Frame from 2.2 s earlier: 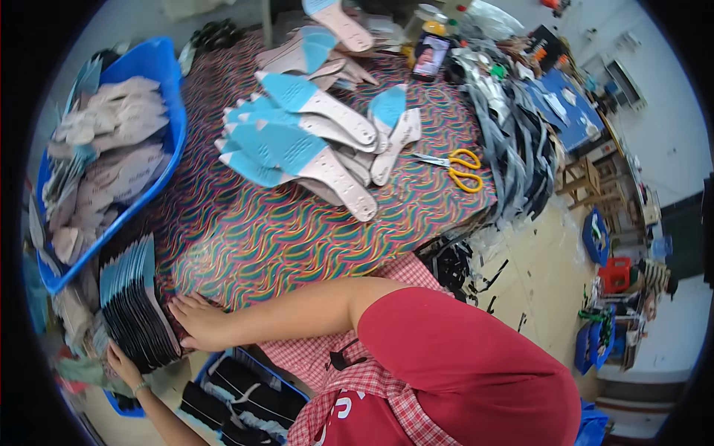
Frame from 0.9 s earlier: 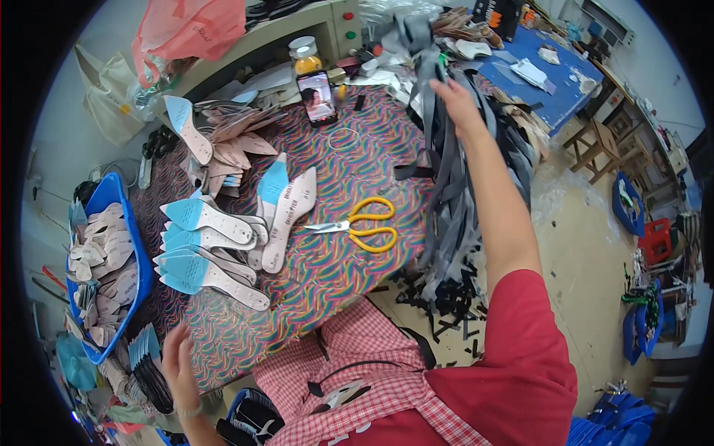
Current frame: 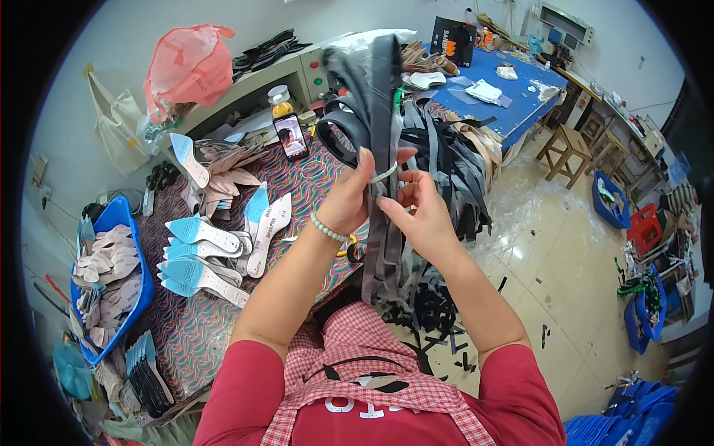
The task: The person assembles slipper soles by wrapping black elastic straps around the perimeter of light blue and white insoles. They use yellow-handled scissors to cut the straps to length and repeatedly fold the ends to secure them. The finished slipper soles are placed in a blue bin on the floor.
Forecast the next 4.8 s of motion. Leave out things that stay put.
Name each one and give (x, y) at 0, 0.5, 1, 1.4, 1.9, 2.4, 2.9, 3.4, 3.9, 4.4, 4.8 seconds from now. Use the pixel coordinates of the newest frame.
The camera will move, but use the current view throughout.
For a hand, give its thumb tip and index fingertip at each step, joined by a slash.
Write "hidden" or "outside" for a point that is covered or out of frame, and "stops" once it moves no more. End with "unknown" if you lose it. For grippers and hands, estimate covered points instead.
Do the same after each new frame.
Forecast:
tied bundle of black and grey straps: (377, 151) (385, 165) (426, 178) (406, 180) (395, 192) (409, 192) (388, 206) (407, 192) (394, 136) (387, 171) (387, 171)
black strap: hidden hidden hidden hidden hidden (420, 179) (501, 264) (535, 333) (560, 358) (582, 434) (524, 382)
left hand: (359, 148)/(399, 142) (370, 164)/(403, 168) (417, 160)/(423, 163) (398, 157)/(438, 163) (381, 166)/(431, 186) (433, 216)/(427, 189) (395, 169)/(398, 176) (409, 143)/(418, 154) (353, 61)/(353, 75) (419, 281)/(436, 255) (507, 406)/(548, 353)
right hand: (383, 203)/(404, 176) (390, 213)/(397, 199) (454, 217)/(443, 219) (455, 228)/(457, 218) (408, 237)/(424, 209) (432, 227)/(441, 208) (539, 294)/(531, 299) (639, 366)/(634, 363) unknown

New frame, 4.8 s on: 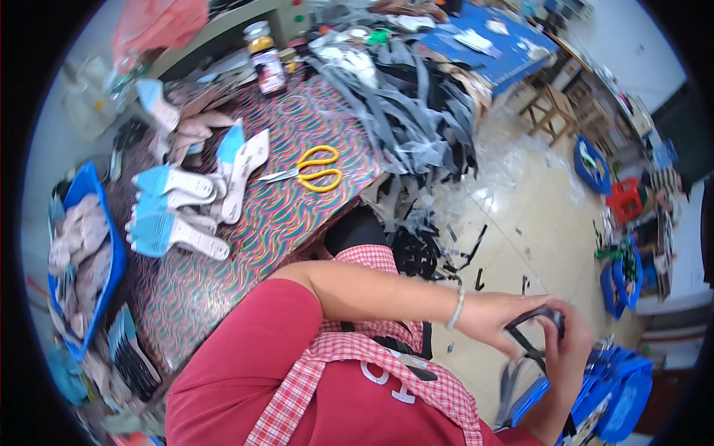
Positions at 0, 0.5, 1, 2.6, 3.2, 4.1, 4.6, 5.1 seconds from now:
black strap: (533, 329) (408, 205) (246, 424) (187, 348) (239, 392) (218, 255) (299, 247) (338, 261)
yellow-handled scissors: (308, 171) (308, 171) (308, 171) (308, 171) (308, 171) (319, 170) (358, 253) (378, 293)
clear backing film strip: hidden hidden hidden (181, 332) (299, 290) (328, 308) stops
left hand: (517, 354)/(557, 298) (255, 269)/(258, 244) outside (185, 351)/(192, 342) outside (213, 276)/(216, 256) (295, 254)/(300, 246) (335, 267)/(337, 264)
right hand: (558, 319)/(564, 307) (674, 174)/(672, 166) (306, 351)/(288, 334) (205, 341)/(195, 319) (381, 210)/(382, 206) (328, 175)/(319, 156) (343, 271)/(345, 237) (362, 304)/(365, 281)

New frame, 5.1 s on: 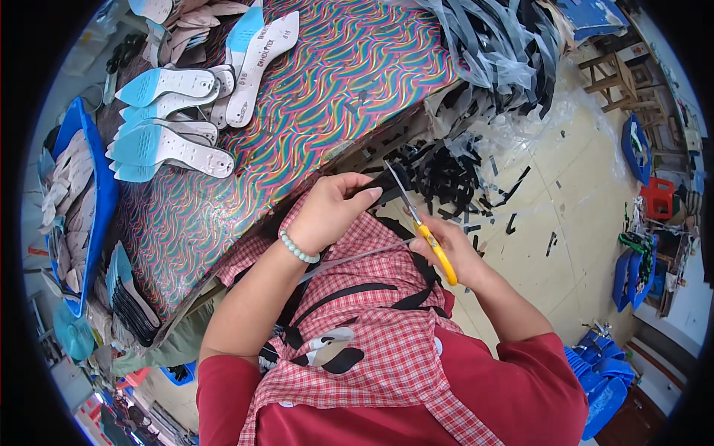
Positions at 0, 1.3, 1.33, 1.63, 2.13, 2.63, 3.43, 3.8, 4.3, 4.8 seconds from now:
black strap: (383, 187) (399, 203) (405, 203) (439, 209) (412, 161) (384, 162) (336, 147) (346, 145) (392, 192) (326, 274)
yellow-handled scissors: (425, 232) (353, 61) (353, 61) (353, 61) (353, 61) (353, 61) (347, 63) (430, 134) (445, 220) (458, 145)
clear backing film strip: (357, 255) (357, 255) (357, 255) (450, 214) (447, 127) (414, 104) (321, 98) (332, 105) (420, 166) (333, 257)
left hand: (378, 195)/(379, 190) (363, 233)/(368, 223) (365, 235)/(370, 226) (384, 238)/(390, 231) (383, 169)/(394, 154) (372, 153)/(384, 141) (304, 145)/(320, 143) (318, 143)/(330, 148) (403, 183)/(398, 196) (272, 209)/(279, 181)
right hand: (407, 248)/(411, 214) (435, 157)/(430, 165) (453, 159)/(447, 169) (518, 170)/(521, 162) (430, 174)/(465, 132) (420, 166)/(434, 123) (362, 71)/(360, 46) (409, 140)/(411, 108) (426, 227)/(430, 195) (433, 152)/(448, 111)

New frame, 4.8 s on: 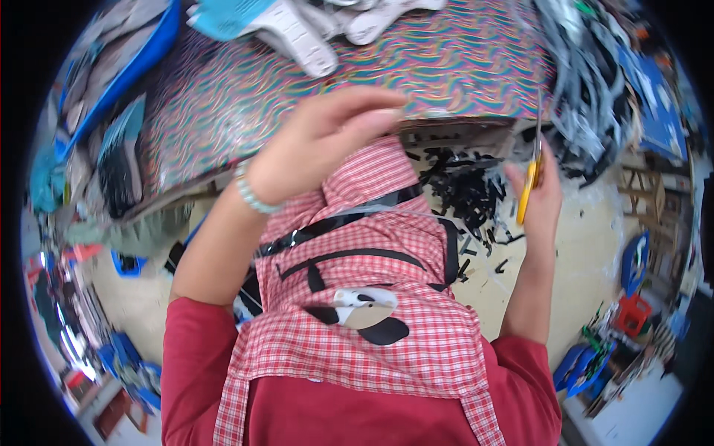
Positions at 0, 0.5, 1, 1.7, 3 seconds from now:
black strap: (340, 221) (340, 221) (342, 231) (268, 254) (220, 172)
yellow-handled scissors: (532, 173) (485, 55) (497, 58) stops
clear backing film strip: (368, 210) (368, 210) (540, 192) hidden hidden
left hand: (387, 126)/(399, 107) (250, 260)/(274, 269) (256, 237)/(252, 231) (178, 267)/(179, 260) (184, 175)/(190, 161)
right hand: (513, 167)/(539, 143) (477, 60)/(483, 48) (606, 216)/(602, 214) (382, 237)/(389, 226) (190, 152)/(192, 148)

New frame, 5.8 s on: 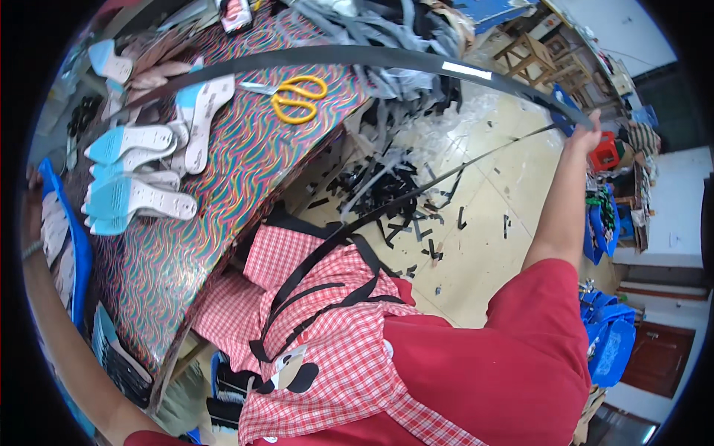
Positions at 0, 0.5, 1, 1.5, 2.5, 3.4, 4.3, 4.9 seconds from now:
black strap: (357, 56) (211, 5) (258, 321) (270, 337) (212, 319) (178, 205) (158, 300) (167, 276)
light blue and white insole: (134, 196) (134, 196) (134, 196) (134, 196) (134, 196) (132, 191) (139, 309) (142, 292)
right hand: (596, 113)/(588, 111) (658, 61)/(662, 65) (319, 323)/(309, 318) (315, 321)/(305, 311) (264, 243)/(252, 241) (169, 177)/(168, 173) (142, 279)/(135, 280) (155, 271)/(153, 262)

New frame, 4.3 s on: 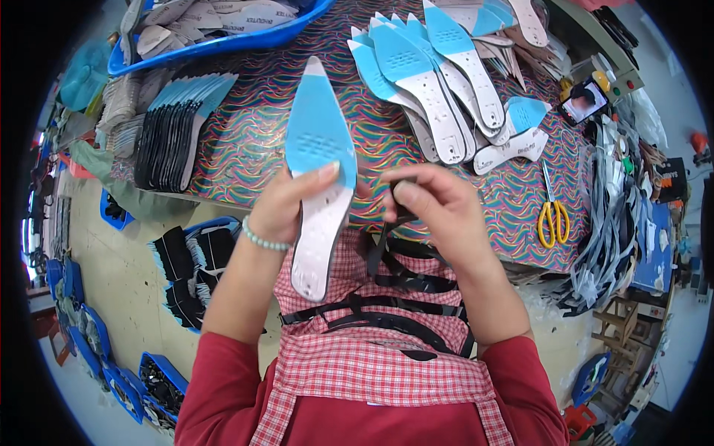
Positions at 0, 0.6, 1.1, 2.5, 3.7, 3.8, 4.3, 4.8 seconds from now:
black strap: (385, 229) (418, 228) (403, 248) (380, 220) (446, 211) (411, 184) (371, 164) (386, 144)
light blue and white insole: (321, 178) (365, 188) (370, 203) (312, 161) (391, 237) (373, 236) (365, 212) (371, 214)
left hand: (337, 171)/(354, 159) (381, 194)/(381, 177) (387, 217)/(389, 189) (358, 164)/(379, 187) (397, 252)/(392, 229) (393, 234)/(389, 219) (376, 189)/(389, 190) (396, 219)/(410, 200)
right hand: (397, 192)/(384, 177) (413, 206)/(417, 195) (405, 215)/(408, 203) (403, 211)/(395, 185) (449, 232)/(457, 161) (462, 208)/(465, 170) (391, 229)/(401, 221) (403, 237)/(401, 225)

